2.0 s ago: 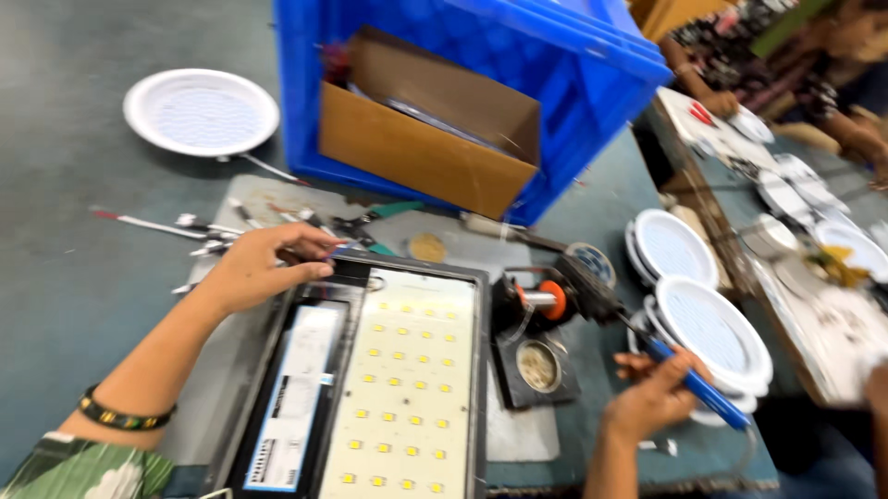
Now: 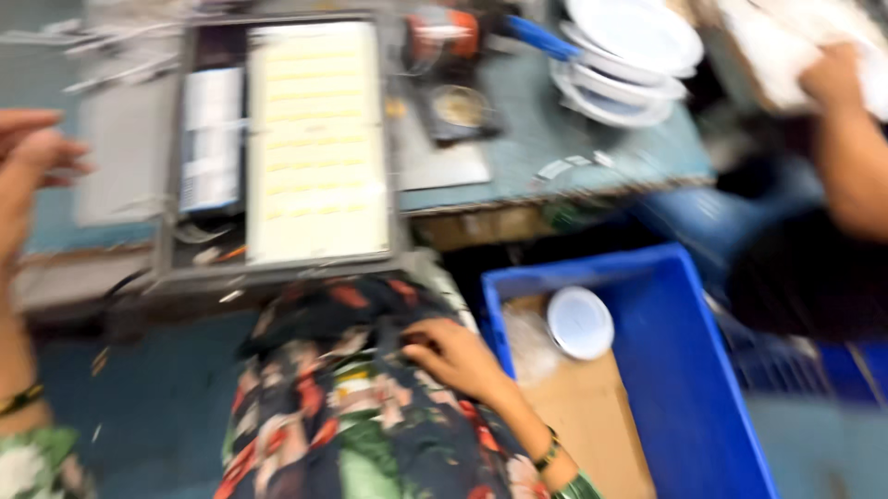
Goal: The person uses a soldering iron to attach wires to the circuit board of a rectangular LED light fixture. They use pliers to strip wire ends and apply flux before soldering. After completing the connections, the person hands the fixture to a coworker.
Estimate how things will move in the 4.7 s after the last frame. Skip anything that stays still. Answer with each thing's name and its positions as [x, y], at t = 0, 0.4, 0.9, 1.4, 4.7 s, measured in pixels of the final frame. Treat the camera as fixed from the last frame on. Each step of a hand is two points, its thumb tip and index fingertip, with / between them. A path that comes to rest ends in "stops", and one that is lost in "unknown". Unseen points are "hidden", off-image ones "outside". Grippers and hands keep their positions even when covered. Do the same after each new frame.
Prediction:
right hand: [406, 349]/[406, 334] [379, 318]/[368, 282] [390, 326]/[384, 302] [375, 209]/[383, 169] outside

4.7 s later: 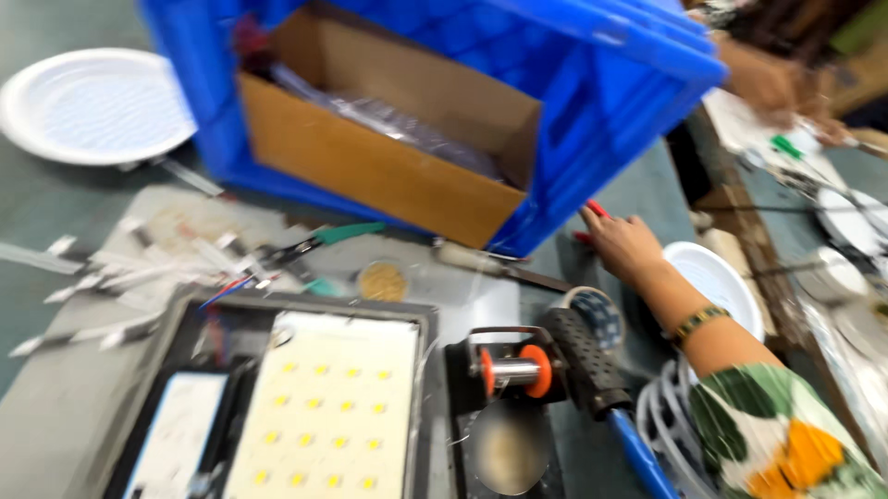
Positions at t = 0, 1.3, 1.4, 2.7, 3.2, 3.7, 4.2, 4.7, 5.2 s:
red-handled pliers: [591, 222] outside outside [259, 308] [269, 329] [252, 343] [253, 342] [256, 341] [259, 334]
red and blue driver wires: [222, 295] [222, 295] [222, 295] [263, 308] [259, 313] [268, 306] [272, 302] [275, 299] [279, 296]
right hand: [597, 250]/[585, 209] outside outside [259, 365]/[297, 286] [287, 373]/[306, 297] [307, 383]/[301, 315] [311, 385]/[303, 324] [318, 384]/[305, 326] [325, 376]/[304, 331]

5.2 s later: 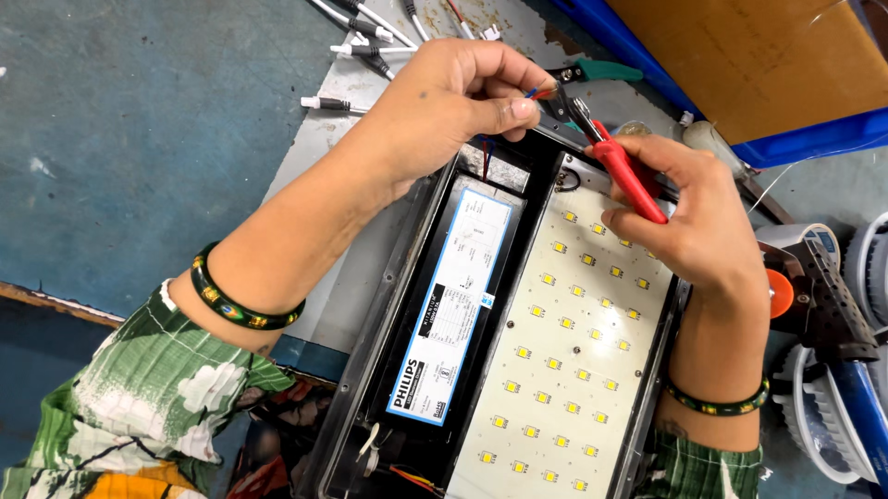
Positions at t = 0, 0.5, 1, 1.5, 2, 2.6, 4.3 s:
red-handled pliers: [606, 148] [605, 152] [641, 140] [600, 151] [599, 150] [601, 152] [742, 419]
red and blue driver wires: [531, 97] [531, 98] [535, 99] [536, 98] [537, 100] [537, 103] [414, 148]
left hand: [529, 111]/[545, 90] [527, 112]/[544, 91] [527, 104]/[543, 89] [527, 102]/[544, 90] [530, 106]/[545, 93] [526, 106]/[544, 95] [451, 120]/[447, 109]
right hand: [612, 218]/[602, 158] [604, 219]/[610, 152] [628, 198]/[649, 139] [600, 218]/[623, 143] [600, 221]/[621, 140] [603, 214]/[620, 150] [720, 454]/[791, 436]

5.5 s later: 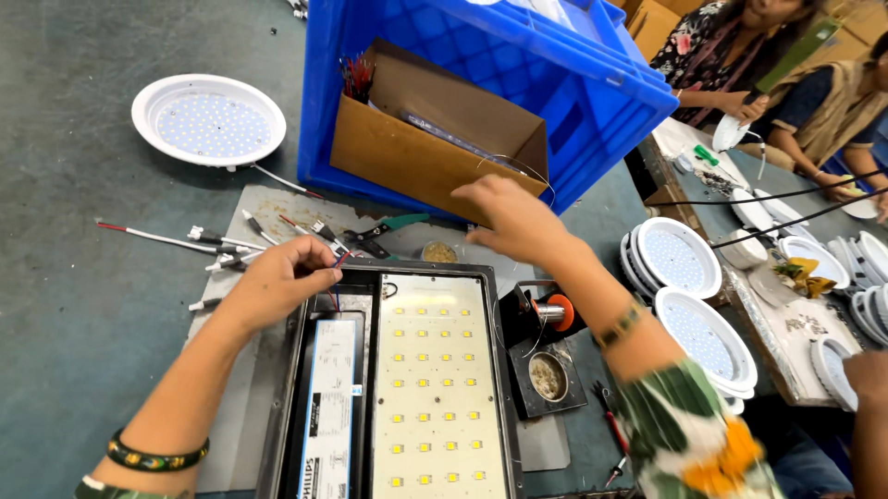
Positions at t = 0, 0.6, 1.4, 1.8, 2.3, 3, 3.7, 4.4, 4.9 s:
small round flux tin: [438, 254] [432, 254] [387, 236] [372, 247] [363, 253] [380, 235] [373, 245] [351, 247] [353, 244]
red and blue driver wires: [339, 263] [344, 261] [346, 262] [344, 263] [347, 266] stops
left hand: [337, 278]/[333, 273] [343, 272]/[337, 268] [345, 274]/[336, 268] [348, 271]/[337, 265] [348, 274]/[339, 267] stops
right hand: [469, 246]/[459, 199] [430, 267]/[437, 237] [384, 259]/[385, 205] [384, 273]/[363, 219] [377, 279]/[352, 223] [391, 260]/[377, 206] [384, 268]/[361, 218] [374, 264]/[330, 245] [376, 260]/[333, 238]

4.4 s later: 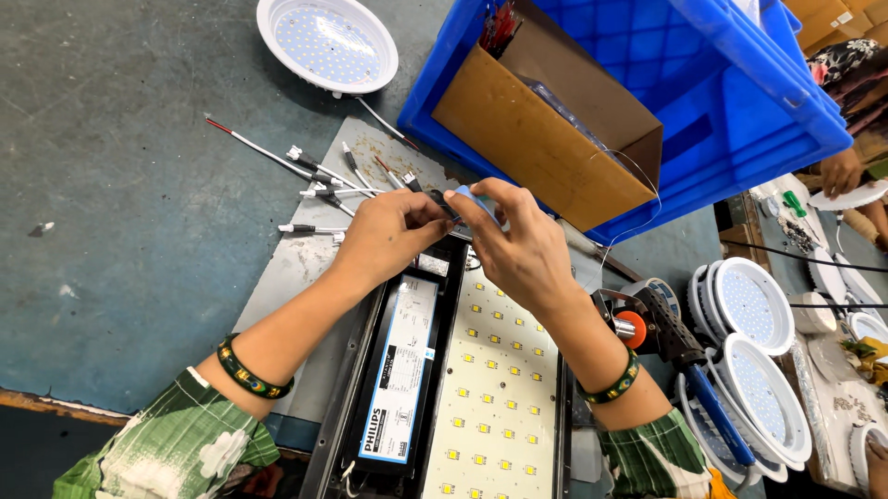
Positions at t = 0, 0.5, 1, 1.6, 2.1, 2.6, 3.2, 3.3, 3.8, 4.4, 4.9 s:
blue-handled soldering iron: [701, 385] [701, 385] [701, 385] [701, 385] [701, 385] [701, 385] [701, 385] [701, 385] [709, 386] [734, 424] [809, 439]
small round flux tin: [472, 205] [476, 202] [672, 206] [518, 196] [516, 219] stops
red and blue driver wires: [450, 222] [451, 220] [443, 215] [437, 216] [449, 233] [453, 240] [454, 245] [457, 246] [455, 241] [454, 248] [453, 250]
left hand: [448, 226]/[439, 219] [448, 224]/[440, 219] [437, 223]/[434, 215] [432, 226]/[430, 217] [450, 248]/[446, 234] [448, 258]/[455, 250] [445, 252]/[451, 252] [446, 254]/[451, 251] [449, 256]/[454, 246] [451, 265]/[448, 256] [446, 260]/[451, 255]
right hand: [478, 228]/[451, 196] [482, 224]/[456, 190] [635, 229]/[686, 179] [510, 218]/[528, 185] [542, 279]/[559, 230] [604, 449]/[614, 414] [623, 445]/[621, 441] [652, 447]/[646, 448] [710, 406]/[734, 407] [755, 448]/[743, 447] [765, 420]/[750, 405]

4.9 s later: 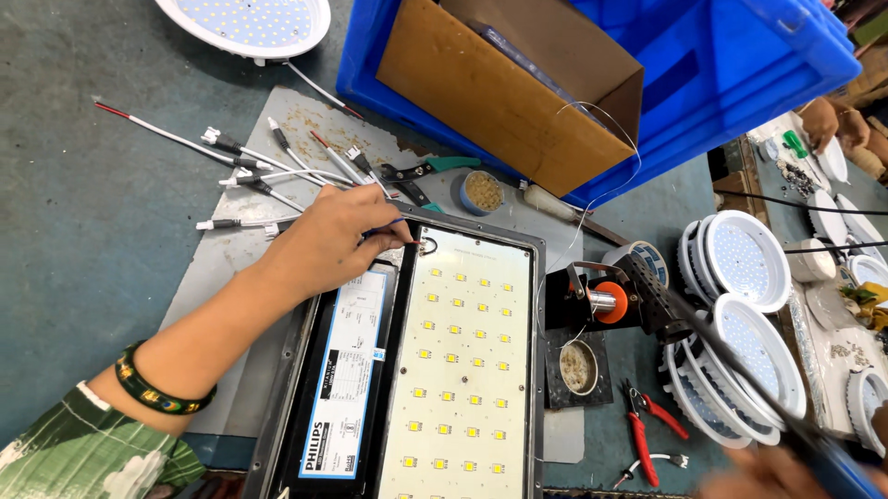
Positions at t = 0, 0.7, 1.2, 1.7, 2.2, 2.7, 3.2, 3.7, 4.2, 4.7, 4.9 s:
blue-handled soldering iron: [802, 432] [534, 286] [529, 283] [524, 280] stops
right hand: [752, 400]/[736, 381] [580, 330]/[594, 297] [582, 325]/[596, 295] [581, 316]/[597, 288] [583, 313]/[597, 288] stops

